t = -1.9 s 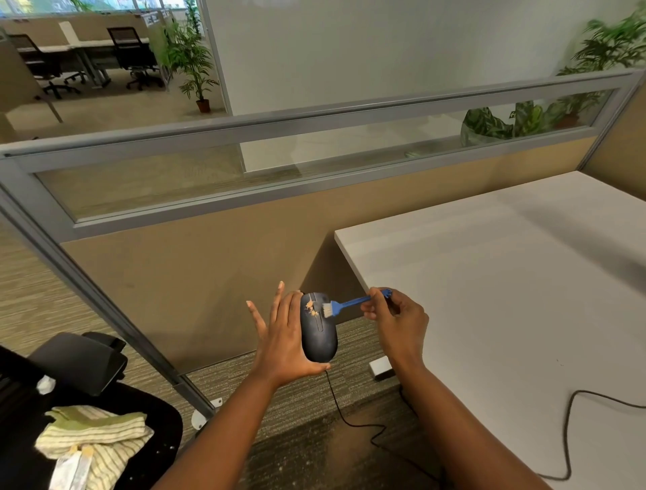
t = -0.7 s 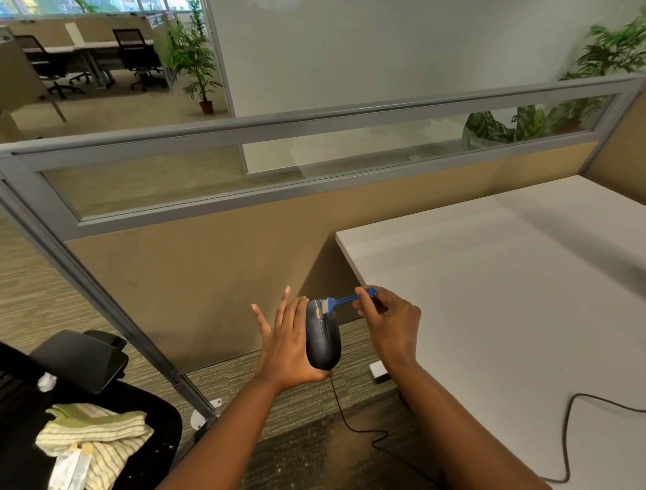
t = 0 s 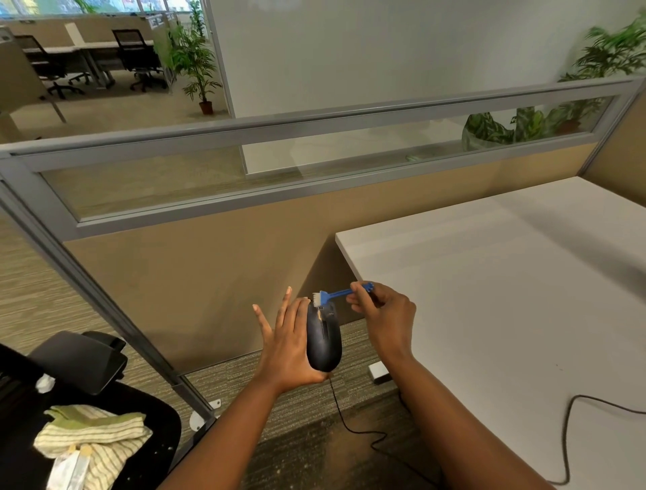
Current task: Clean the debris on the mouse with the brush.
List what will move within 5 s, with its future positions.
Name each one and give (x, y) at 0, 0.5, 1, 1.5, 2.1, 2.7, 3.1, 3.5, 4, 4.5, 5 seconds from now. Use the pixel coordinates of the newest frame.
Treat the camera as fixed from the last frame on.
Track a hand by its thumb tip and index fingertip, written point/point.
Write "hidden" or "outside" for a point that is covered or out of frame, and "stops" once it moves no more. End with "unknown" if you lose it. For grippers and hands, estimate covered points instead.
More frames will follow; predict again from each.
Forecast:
black wired computer mouse: (324, 335) (322, 336) (321, 335) (320, 331) (319, 331) (319, 332) (320, 331) (319, 328) (314, 324) (302, 321) (311, 327)
small blue brush: (342, 293) (340, 299) (349, 295) (351, 294) (361, 292) (344, 294) (345, 292) (354, 294) (330, 306) (335, 306) (336, 302)
left hand: (334, 372)/(305, 296) (334, 376)/(304, 297) (334, 372)/(303, 294) (333, 369)/(302, 292) (333, 369)/(299, 292) (333, 369)/(299, 293) (334, 368)/(301, 293) (333, 364)/(299, 289) (327, 359)/(291, 288) (320, 355)/(280, 288) (324, 361)/(291, 289)
right hand: (352, 287)/(351, 284) (348, 294)/(346, 290) (362, 286)/(359, 283) (369, 282)/(365, 283) (378, 283)/(373, 284) (357, 288)/(353, 285) (358, 285)/(354, 282) (371, 286)/(365, 286) (342, 306)/(334, 302) (350, 296)/(342, 295) (347, 291)/(343, 289)

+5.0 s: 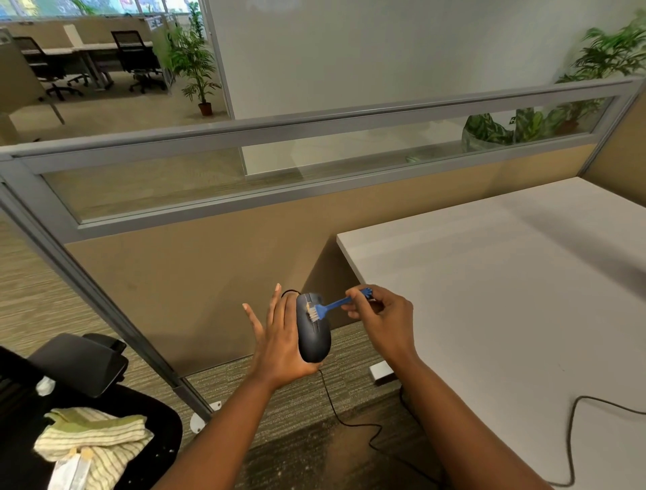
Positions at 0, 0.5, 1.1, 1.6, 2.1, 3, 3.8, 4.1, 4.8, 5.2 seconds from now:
small blue brush: (339, 303) (333, 302) (337, 295) (337, 300) (342, 301) (329, 308) (328, 307) (327, 306) (346, 290) (343, 291)
right hand: (350, 292)/(346, 291) (339, 294)/(337, 296) (346, 289)/(344, 284) (346, 290)/(343, 292) (350, 289)/(348, 292) (332, 304)/(331, 301) (332, 304)/(331, 302) (330, 304)/(329, 300) (362, 282)/(358, 282) (362, 282)/(358, 282)

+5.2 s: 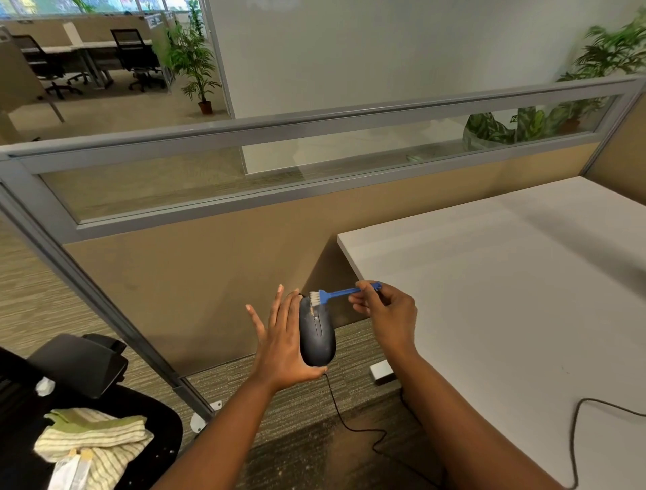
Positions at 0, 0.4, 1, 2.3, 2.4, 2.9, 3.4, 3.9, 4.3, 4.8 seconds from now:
small blue brush: (344, 292) (340, 296) (330, 304) (328, 304) (330, 306) (329, 309) (344, 298) (327, 298) (325, 309) (332, 291)
right hand: (363, 284)/(359, 283) (356, 285)/(353, 284) (340, 297)/(336, 293) (332, 300)/(332, 297) (332, 303)/(333, 301) (337, 300)/(334, 300) (353, 289)/(349, 287) (336, 293)/(332, 291) (335, 300)/(331, 301) (344, 287)/(339, 285)

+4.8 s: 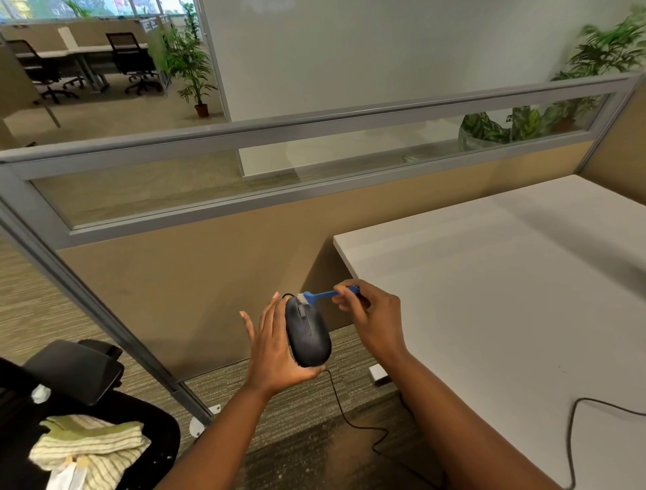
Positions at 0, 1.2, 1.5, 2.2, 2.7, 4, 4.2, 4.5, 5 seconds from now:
black wired computer mouse: (308, 331) (304, 323) (299, 319) (302, 327) (301, 319) (286, 314) (288, 314) (292, 316) (292, 319)
small blue brush: (327, 294) (331, 307) (317, 313) (317, 295) (314, 297) (323, 318) (335, 310) (315, 336) (345, 305)
left hand: (328, 364)/(287, 296) (323, 358)/(281, 291) (318, 353)/(275, 289) (311, 365)/(281, 296) (312, 357)/(280, 289) (312, 344)/(261, 286) (312, 347)/(262, 287) (313, 350)/(267, 288) (315, 351)/(267, 291)
right hand: (339, 289)/(334, 288) (343, 290)/(335, 295) (327, 309)/(321, 307) (327, 296)/(319, 292) (327, 299)/(320, 292) (334, 307)/(326, 309) (339, 300)/(332, 302) (320, 328)/(312, 327) (349, 292)/(341, 299)

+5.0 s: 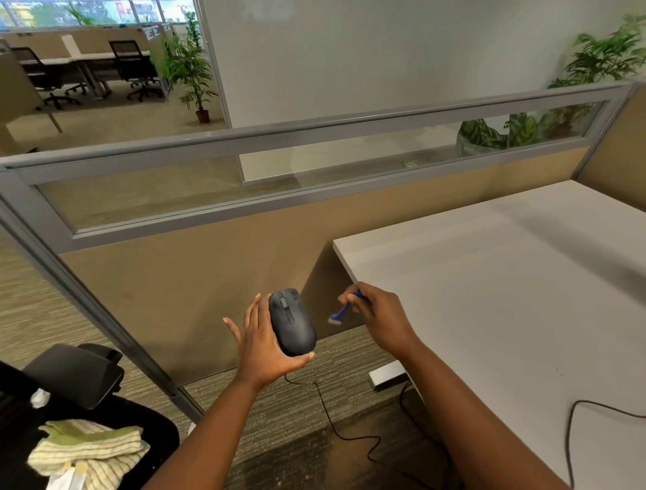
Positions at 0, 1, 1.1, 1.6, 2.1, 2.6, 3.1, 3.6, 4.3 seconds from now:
black wired computer mouse: (292, 322) (306, 322) (307, 321) (306, 317) (307, 321) (307, 317) (306, 321) stops
small blue brush: (344, 308) (355, 350) (357, 350) (363, 349) (351, 276) (314, 290) (331, 274) (326, 273) (330, 281)
left hand: (315, 354)/(267, 294) (319, 361)/(285, 282) (321, 360)/(287, 282) (324, 353)/(285, 281) (321, 358)/(287, 288) stops
right hand: (348, 295)/(340, 302) (307, 310)/(308, 325) (309, 310)/(309, 325) (310, 302)/(308, 318) (355, 245)/(347, 247) (325, 287)/(319, 285) (349, 265)/(339, 265) (345, 268)/(333, 268) (348, 268)/(338, 273)

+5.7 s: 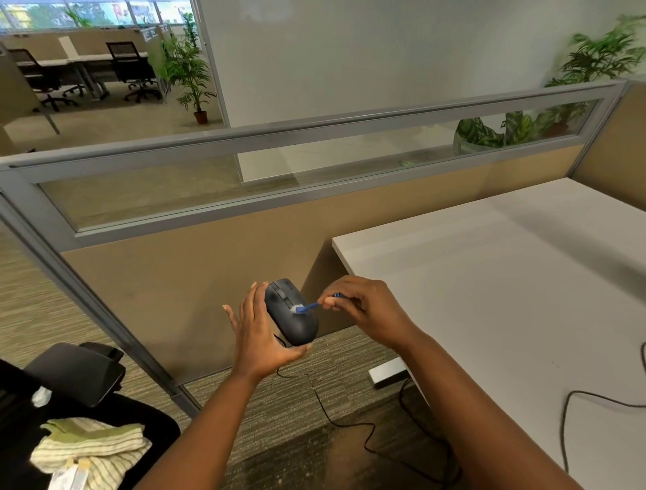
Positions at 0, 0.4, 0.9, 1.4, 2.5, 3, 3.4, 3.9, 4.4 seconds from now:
black wired computer mouse: (292, 312) (305, 314) (313, 316) (316, 303) (324, 280) (321, 281) (327, 280) (322, 282) (320, 285)
small blue brush: (316, 304) (332, 278) (334, 274) (340, 284) (374, 272) (374, 263) (366, 268) (364, 278) (364, 288)
left hand: (313, 344)/(266, 284) (319, 349)/(283, 280) (326, 352)/(292, 280) (333, 334)/(294, 272) (335, 304)/(319, 272) (330, 296)/(321, 276) (337, 297)/(326, 276) (332, 298)/(320, 277) (331, 301)/(318, 282)
right hand: (327, 300)/(319, 299) (346, 271)/(337, 272) (346, 269)/(336, 270) (353, 282)/(342, 279) (400, 257)/(387, 261) (398, 252)/(385, 253) (387, 256)/(376, 257) (385, 261)/(374, 262) (381, 275)/(370, 275)

